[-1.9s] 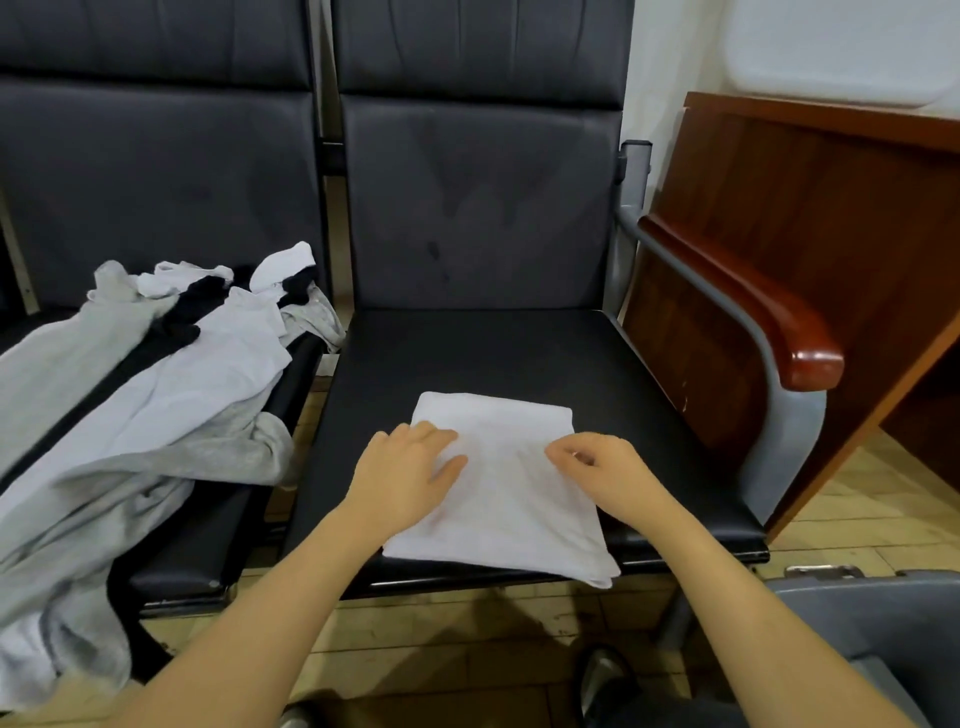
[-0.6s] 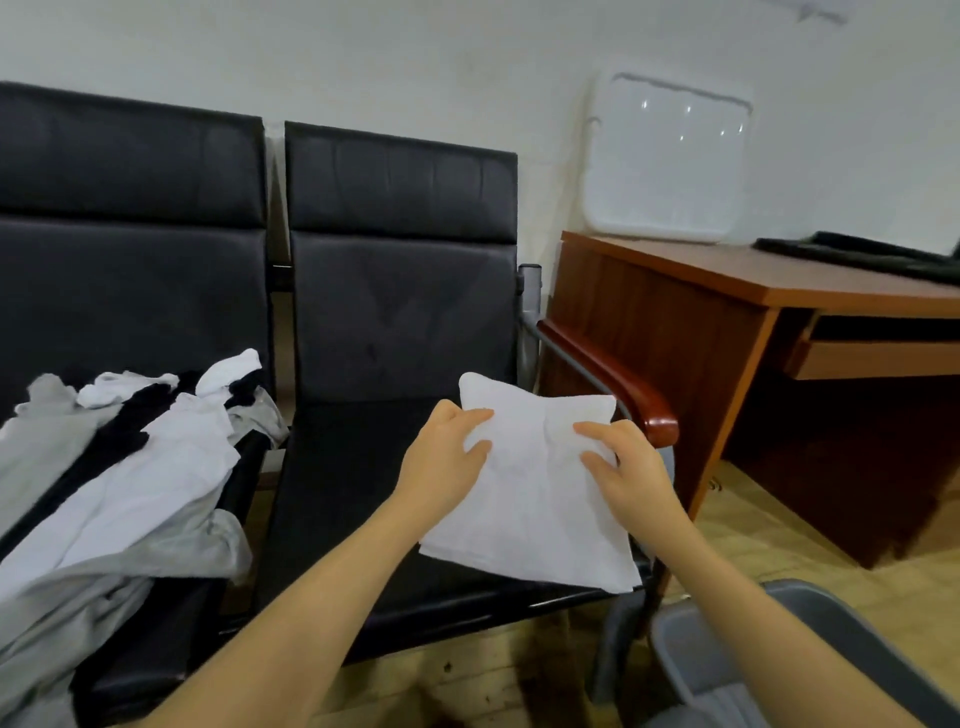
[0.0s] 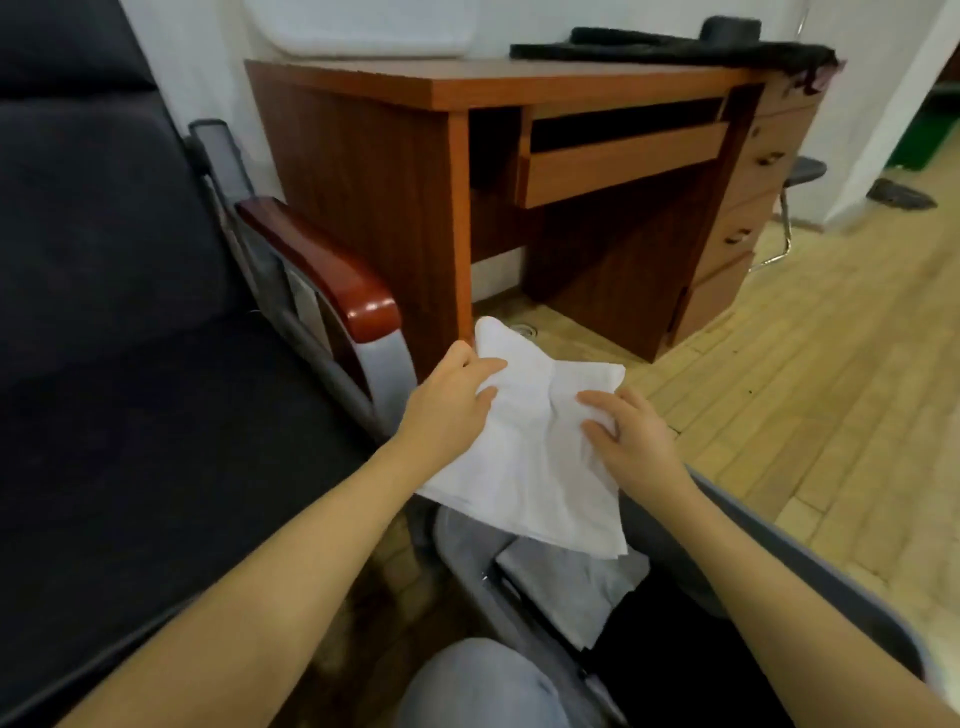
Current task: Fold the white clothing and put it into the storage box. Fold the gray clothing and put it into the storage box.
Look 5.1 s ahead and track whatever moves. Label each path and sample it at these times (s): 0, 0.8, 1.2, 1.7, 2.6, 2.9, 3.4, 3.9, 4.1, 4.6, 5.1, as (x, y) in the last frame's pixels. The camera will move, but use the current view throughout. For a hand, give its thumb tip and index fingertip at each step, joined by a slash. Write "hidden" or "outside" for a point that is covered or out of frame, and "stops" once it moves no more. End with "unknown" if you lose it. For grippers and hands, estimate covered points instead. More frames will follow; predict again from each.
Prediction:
folded white garment: (533, 447) (578, 559) (547, 547) stops
left hand: (495, 376)/(501, 347) (558, 517)/(565, 488) (555, 472)/(558, 437) (404, 393)/(399, 343) outside outside outside unknown
right hand: (584, 417)/(577, 389) (614, 569)/(630, 552) (608, 498)/(612, 482) (498, 405)/(495, 394) outside outside outside outside outside unknown

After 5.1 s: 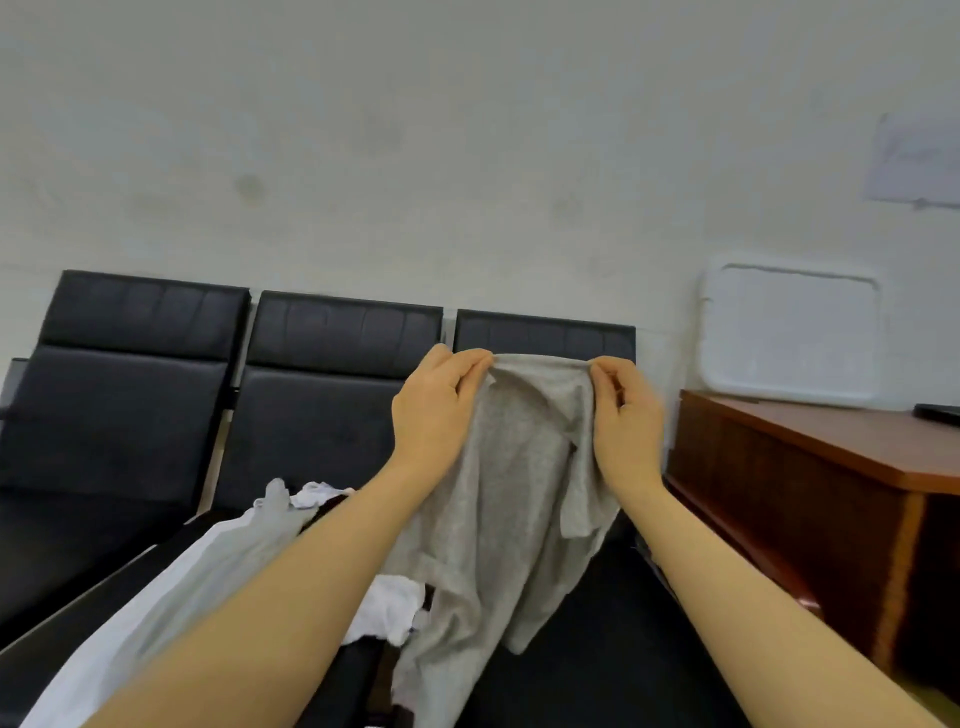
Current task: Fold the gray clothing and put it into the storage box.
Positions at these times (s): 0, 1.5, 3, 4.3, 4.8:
gray tank top: (502, 503) (522, 694) (510, 644) (530, 658) (538, 653)
left hand: (481, 357)/(485, 351) (517, 606)/(510, 594) (479, 679)/(475, 671) (499, 650)/(494, 623) (513, 643)/(506, 652)
right hand: (600, 369)/(584, 365) (557, 622)/(555, 637) (508, 652)/(504, 655) (547, 690)/(551, 693) (582, 654)/(571, 645)

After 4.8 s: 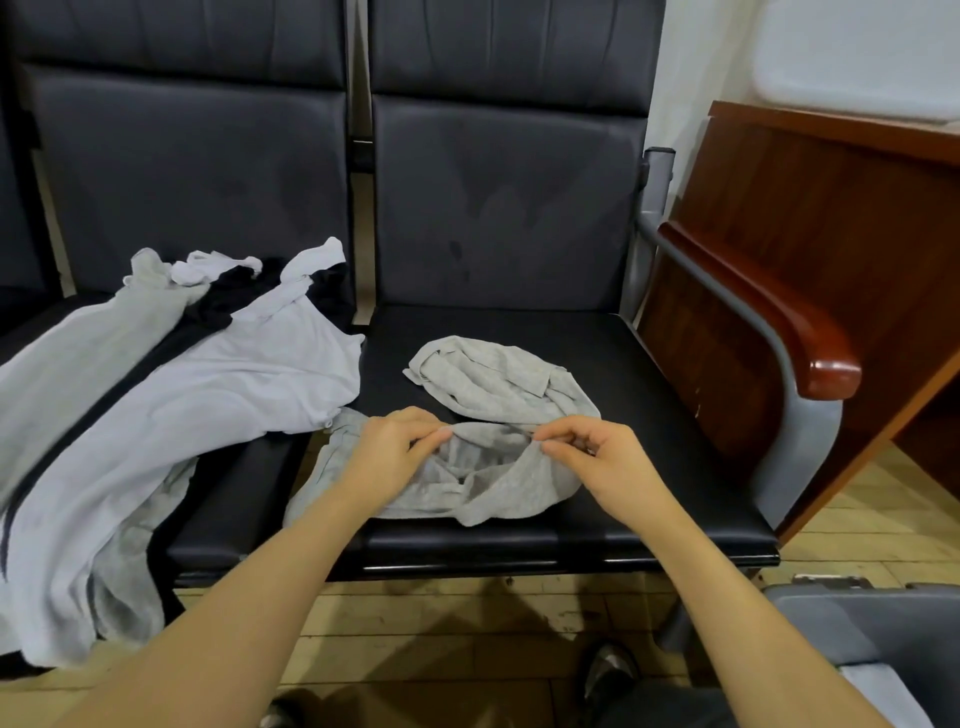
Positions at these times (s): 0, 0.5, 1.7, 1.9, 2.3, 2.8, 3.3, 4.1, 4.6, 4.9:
gray tank top: (487, 443) (524, 481) (494, 486) (496, 483) (484, 488) (475, 496) (531, 476) (514, 495) (526, 489) (509, 482)
left hand: (456, 433)/(450, 440) (537, 443)/(541, 453) (493, 400)/(475, 411) (502, 378)/(482, 394) (492, 365)/(487, 364) (491, 366)/(495, 356) (502, 395)/(502, 364) (473, 425)/(475, 411) (472, 416)/(474, 402) (427, 393)/(435, 384)
right hand: (544, 443)/(530, 434) (645, 406)/(634, 396) (530, 418)/(516, 409) (551, 415)/(538, 411) (484, 422)/(491, 427) (472, 428)/(483, 431) (550, 405)/(552, 413) (502, 418)/(504, 423) (535, 409)/(536, 413) (515, 425)/(506, 426)

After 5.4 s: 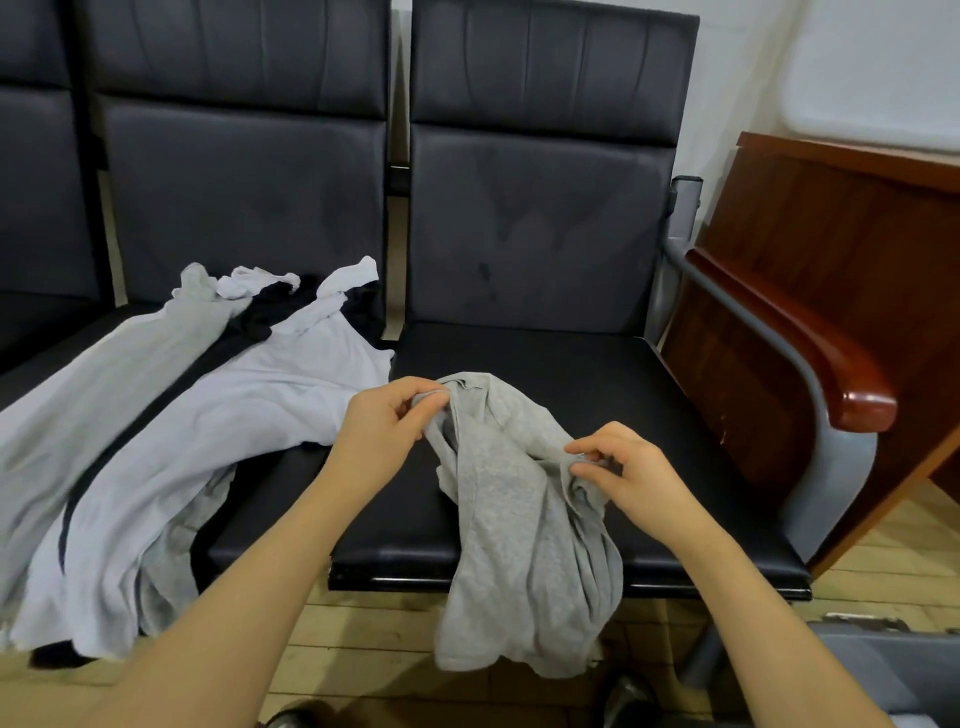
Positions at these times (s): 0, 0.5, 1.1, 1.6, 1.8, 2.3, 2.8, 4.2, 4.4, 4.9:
gray tank top: (522, 518) (480, 518) (542, 397) (584, 381) (578, 421) (567, 457) (550, 463) (570, 563) (545, 572) (510, 536)
left hand: (439, 394)/(450, 396) (414, 309)/(423, 307) outside outside (395, 47)/(425, 48) (392, 169)/(433, 160) (398, 285)/(382, 286) (364, 358)/(356, 348) (371, 388)/(367, 388) (392, 433)/(390, 435)
right hand: (573, 463)/(560, 450) (608, 370)/(599, 371) outside outside (856, 98)/(823, 130) (793, 250)/(744, 250) (703, 333)/(710, 331) (802, 345)/(797, 342) (726, 384)/(722, 381) (621, 433)/(619, 437)

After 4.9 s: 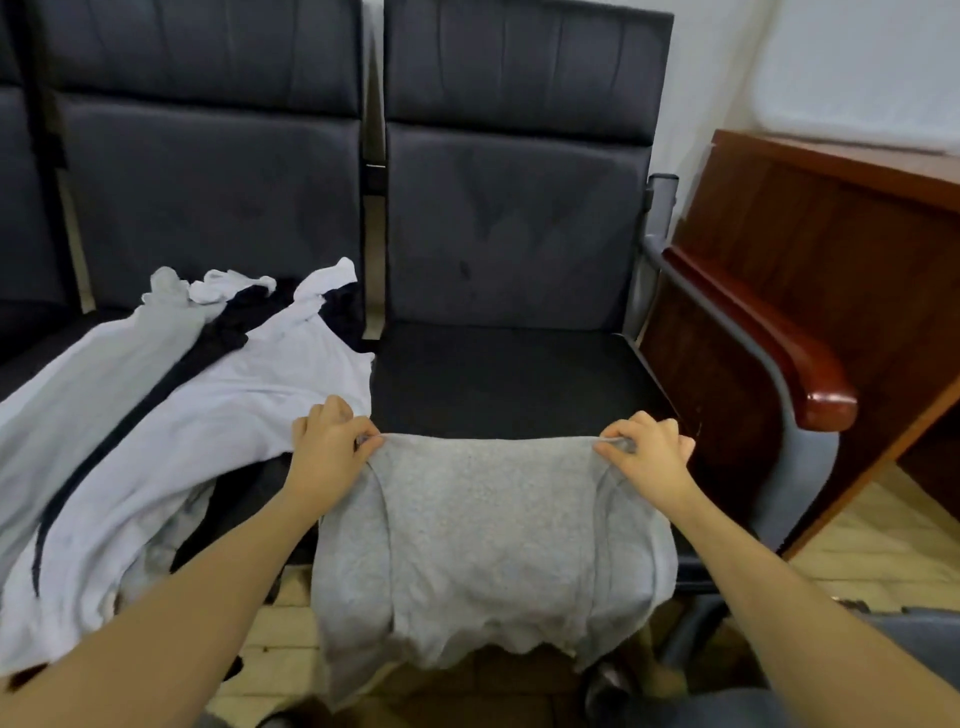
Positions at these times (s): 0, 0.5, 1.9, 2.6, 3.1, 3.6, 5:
gray tank top: (492, 540) (493, 562) (514, 443) (513, 550) (515, 528) (506, 490) (481, 489)
left hand: (373, 441)/(371, 443) (381, 454)/(404, 451) (447, 297)/(447, 293) (408, 429)/(394, 455) (464, 513)/(443, 463) (459, 461)/(438, 423) (621, 415)/(611, 403)
right hand: (599, 437)/(597, 440) (596, 459)/(584, 459) (610, 313)/(604, 309) (658, 471)/(647, 471) (597, 521)/(606, 479) (581, 459)/(576, 436) (645, 429)/(639, 417)

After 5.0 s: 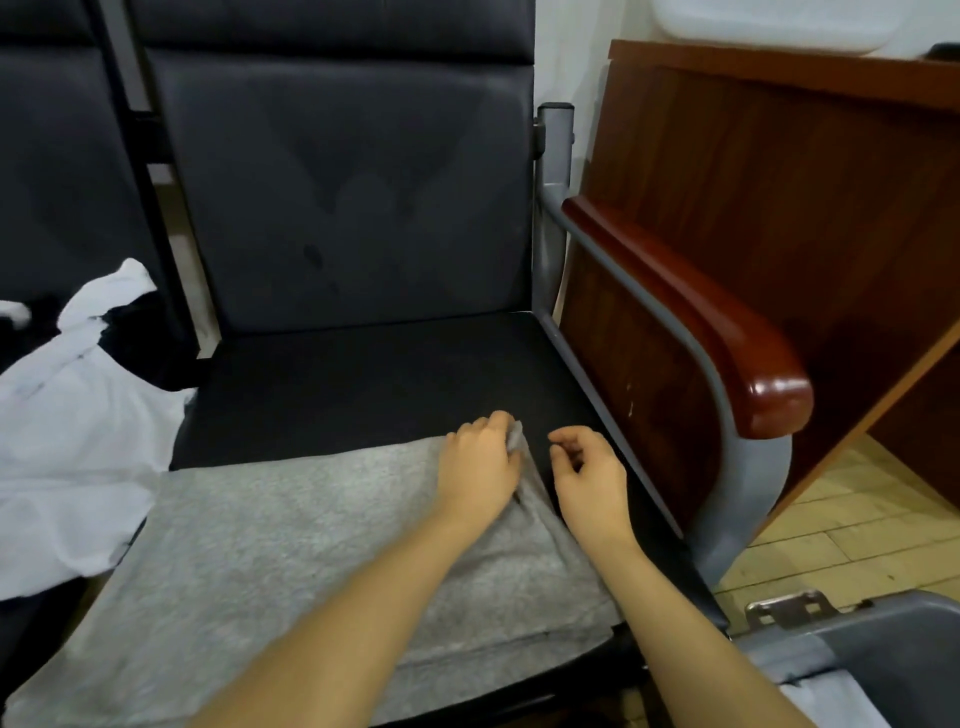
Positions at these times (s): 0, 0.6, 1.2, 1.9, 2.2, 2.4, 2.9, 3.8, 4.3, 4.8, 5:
gray tank top: (338, 578) (347, 569) (364, 556) (372, 542) (364, 556) (350, 550) (324, 578) (320, 600) (338, 601) (352, 588) (353, 578)
left hand: (523, 435)/(511, 417) (473, 422)/(479, 413) (502, 435)/(507, 419) (506, 424)/(514, 417) (514, 457)/(517, 414) (506, 446)/(507, 408) (518, 558)/(522, 505) (493, 488)/(482, 469) (558, 486)/(558, 495) (464, 550)/(467, 522) (353, 626)/(333, 583)
right hand: (555, 449)/(546, 435) (515, 445)/(511, 449) (530, 429)/(524, 420) (555, 397)/(545, 400) (540, 405)/(540, 408) (538, 429)/(536, 433) (569, 531)/(579, 540) (544, 565)/(556, 548) (647, 526)/(644, 519) (595, 525)/(603, 510) (516, 541)/(521, 510)

